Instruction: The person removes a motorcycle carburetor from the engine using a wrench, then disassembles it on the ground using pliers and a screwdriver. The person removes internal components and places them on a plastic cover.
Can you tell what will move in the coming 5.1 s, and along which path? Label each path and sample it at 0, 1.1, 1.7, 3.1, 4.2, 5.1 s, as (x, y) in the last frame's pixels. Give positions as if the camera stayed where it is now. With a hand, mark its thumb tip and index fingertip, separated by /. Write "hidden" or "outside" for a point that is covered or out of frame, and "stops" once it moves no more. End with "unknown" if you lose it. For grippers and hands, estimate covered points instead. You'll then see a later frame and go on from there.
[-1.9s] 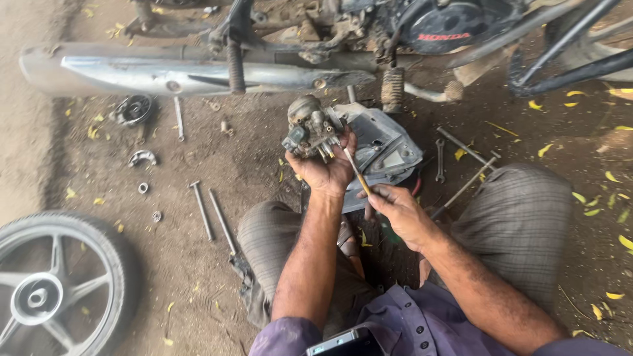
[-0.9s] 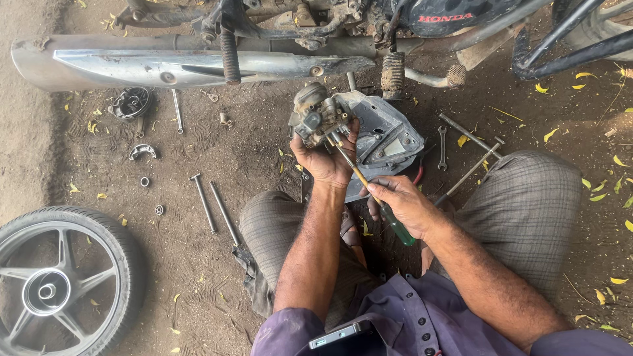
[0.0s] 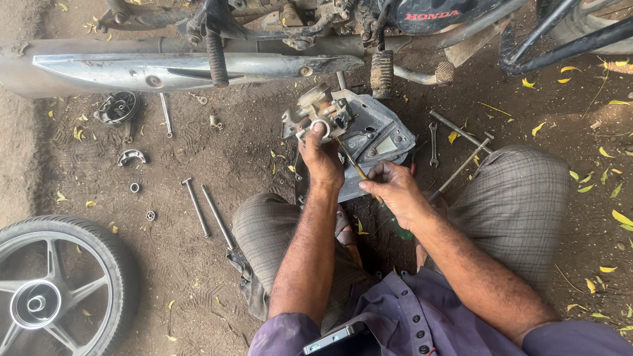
metal carburetor: (316, 115) (309, 116) (293, 123) (311, 119) stops
green-handled screwdriver: (374, 192) hidden hidden (394, 165) (390, 176) (385, 177)
left hand: (318, 128)/(312, 113) (324, 118)/(305, 120) (304, 118)/(286, 132) (278, 126)/(312, 110) (301, 130)/(311, 109) (295, 128)/(303, 116)
right hand: (363, 185)/(367, 181) (341, 142)/(348, 134) (349, 154)/(351, 153) (389, 185)/(383, 176) (393, 199)/(395, 171) (390, 195)/(393, 171)

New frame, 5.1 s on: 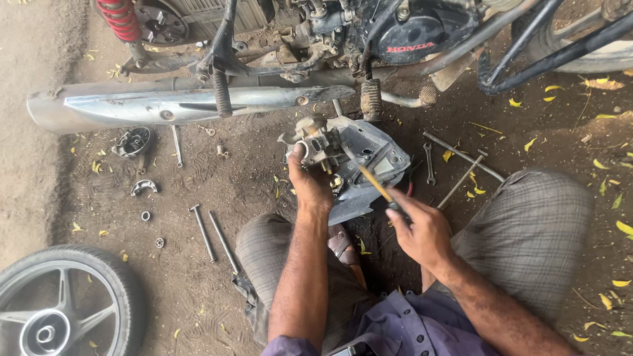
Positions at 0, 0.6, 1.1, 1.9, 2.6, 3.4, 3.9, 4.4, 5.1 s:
metal carburetor: (313, 140) (322, 144) (322, 145) (366, 154) (375, 156) (384, 153) (391, 169) (396, 209) (378, 194)
green-handled screwdriver: (384, 194) (380, 200) (399, 187) (400, 153) (409, 153) (429, 146) (406, 159) (359, 180) (450, 149)
left hand: (297, 150)/(306, 140) (292, 147)/(320, 139) (321, 153)/(331, 145) (344, 154)/(352, 146) (344, 162)/(360, 144) (363, 181)/(373, 152) (384, 178)/(363, 157) (401, 232)/(369, 172) (375, 167)/(368, 134)
right hand: (389, 211)/(391, 188) (385, 219)/(386, 196) (398, 211)/(396, 198) (389, 180)/(387, 167) (398, 193)/(399, 159) (408, 177)/(412, 160) (413, 182)/(413, 164) (389, 196)/(380, 180) (483, 176)/(472, 152)

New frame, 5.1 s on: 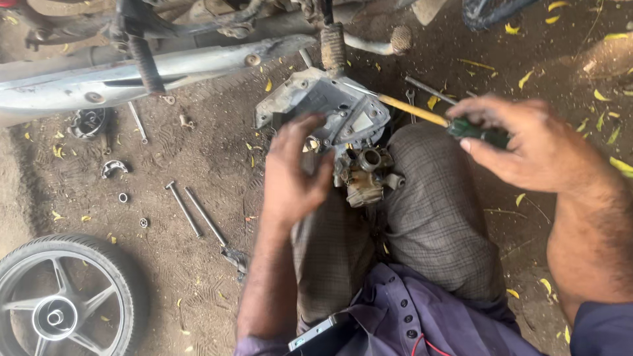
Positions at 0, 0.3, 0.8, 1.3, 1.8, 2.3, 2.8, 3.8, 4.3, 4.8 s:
green-handled screwdriver: (427, 116) (405, 132) (312, 132) (312, 130) (308, 131) (455, 193) (444, 217) (432, 220) (431, 219) (441, 230)
red-handled pliers: (387, 146) (387, 146) (387, 146) (386, 153) (401, 140) (558, 144) outside outside outside outside
left hand: (337, 149)/(325, 110) (405, 152)/(425, 105) (312, 143)/(301, 126) (314, 135)/(298, 118) (313, 137)/(297, 120) (456, 215)/(484, 188) (467, 238)/(455, 205) (452, 237)/(437, 208) (449, 234)/(433, 206) (460, 247)/(446, 221)
right hand: (466, 148)/(453, 119) (447, 144)/(449, 96) (407, 130)/(413, 124) (391, 139)/(394, 143) (408, 121)/(415, 125) (568, 128)/(555, 132) (613, 218)/outside outside (611, 261)/outside (621, 224)/outside

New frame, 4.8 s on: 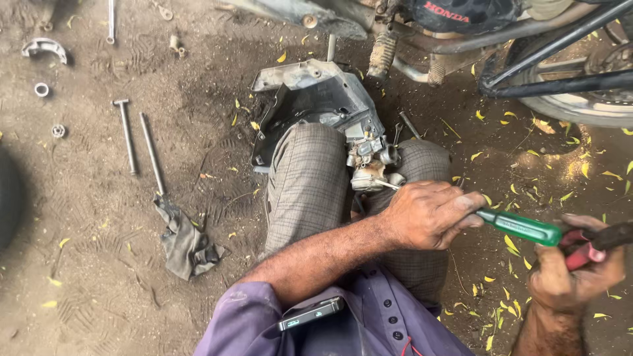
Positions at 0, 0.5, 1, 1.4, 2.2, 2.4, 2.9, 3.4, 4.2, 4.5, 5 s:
green-handled screwdriver: (470, 210) (466, 202) (467, 200) (463, 201) (463, 205) (461, 200) (463, 205) (460, 205) (460, 210) (456, 207) (454, 210)
red-handled pliers: (593, 245) (603, 253) (586, 247) (546, 255) (590, 244) (596, 248) (605, 256) (548, 243) (537, 235) (566, 238) (577, 265)
left hand: (480, 225)/(480, 202) (477, 216)/(479, 195) (474, 211)/(475, 191) (473, 211)/(472, 190) (475, 215)/(474, 198) (474, 210)/(472, 192) (473, 213)/(473, 197) (470, 215)/(470, 197) (470, 219)/(471, 203) (468, 213)/(468, 199) (465, 221)/(464, 203)
right hand: (551, 237)/(568, 227) (558, 242)/(582, 232) (554, 250)/(575, 235) (526, 241)/(540, 236) (550, 243)/(565, 228) (553, 246)/(575, 233) (561, 247)/(586, 232) (530, 247)/(552, 222) (509, 240)/(521, 232) (524, 245)/(540, 237) (528, 248)/(555, 243)

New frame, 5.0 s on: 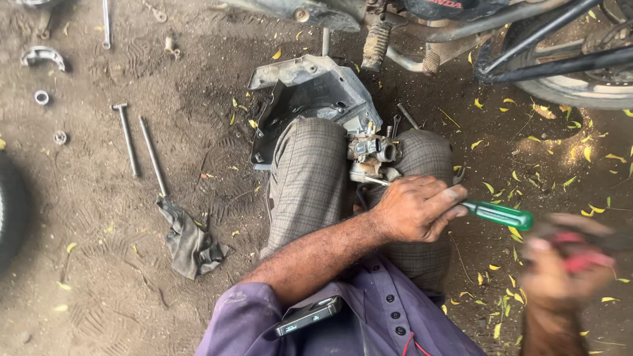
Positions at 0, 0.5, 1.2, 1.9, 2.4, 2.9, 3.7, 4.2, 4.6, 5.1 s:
green-handled screwdriver: (451, 201) (439, 199) (445, 208) (444, 210) (434, 212) (441, 216) (440, 221) (438, 218) (440, 227) (436, 226)
red-handled pliers: (578, 252) (493, 254) (541, 229) (514, 252) (532, 265) (542, 244) (577, 292) (543, 269) (519, 253) (538, 267)
left hand: (463, 212)/(461, 194) (450, 204)/(448, 189) (459, 217)/(457, 203) (453, 219)/(454, 204) (445, 209)/(446, 196) (454, 223)/(454, 210) (449, 229)/(449, 217) (448, 225)/(448, 213) (453, 235)/(451, 224) (449, 233)/(446, 223)
right hand: (528, 237)/(555, 231) (494, 246)/(515, 233) (512, 232)/(524, 228) (499, 247)/(516, 229) (500, 245)/(511, 243) (511, 242)/(525, 239) (523, 261)/(546, 257) (480, 263)/(499, 252) (492, 250)/(511, 243) (507, 260)/(523, 252)

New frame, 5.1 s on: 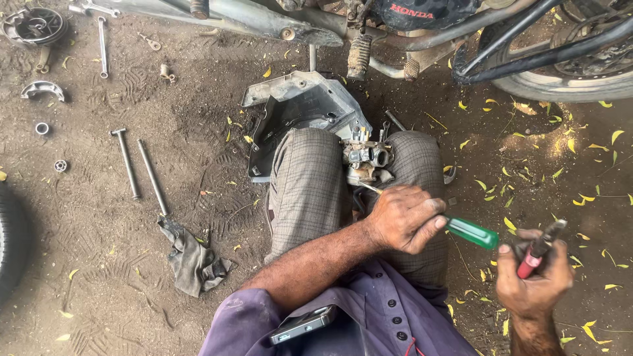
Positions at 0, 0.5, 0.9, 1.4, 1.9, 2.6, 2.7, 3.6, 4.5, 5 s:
green-handled screwdriver: (431, 215) (431, 215) (425, 215) (429, 225) (427, 217) (424, 220) (420, 217) (449, 172) (437, 165) (403, 148)
red-handled pliers: (539, 249) (563, 273) (538, 257) (513, 241) (521, 242) (541, 255) (529, 256) hidden hidden hidden
left hand: (444, 220)/(441, 211) (444, 221)/(441, 212) (439, 217)/(436, 211) (443, 226)/(437, 217) (442, 221)/(438, 214) (433, 223)/(432, 216) (432, 218)/(431, 214) (459, 179)/(474, 157) (425, 153)/(423, 141) (398, 113)/(400, 129)
right hand: (508, 246)/(522, 236) (528, 259)/(549, 248) (486, 247)/(504, 239) (492, 238)/(508, 234) (495, 239)/(510, 234) (502, 243)/(519, 241) (494, 245)/(509, 241) (472, 188)/(476, 172) (479, 193)/(478, 180) (456, 199)/(448, 187)

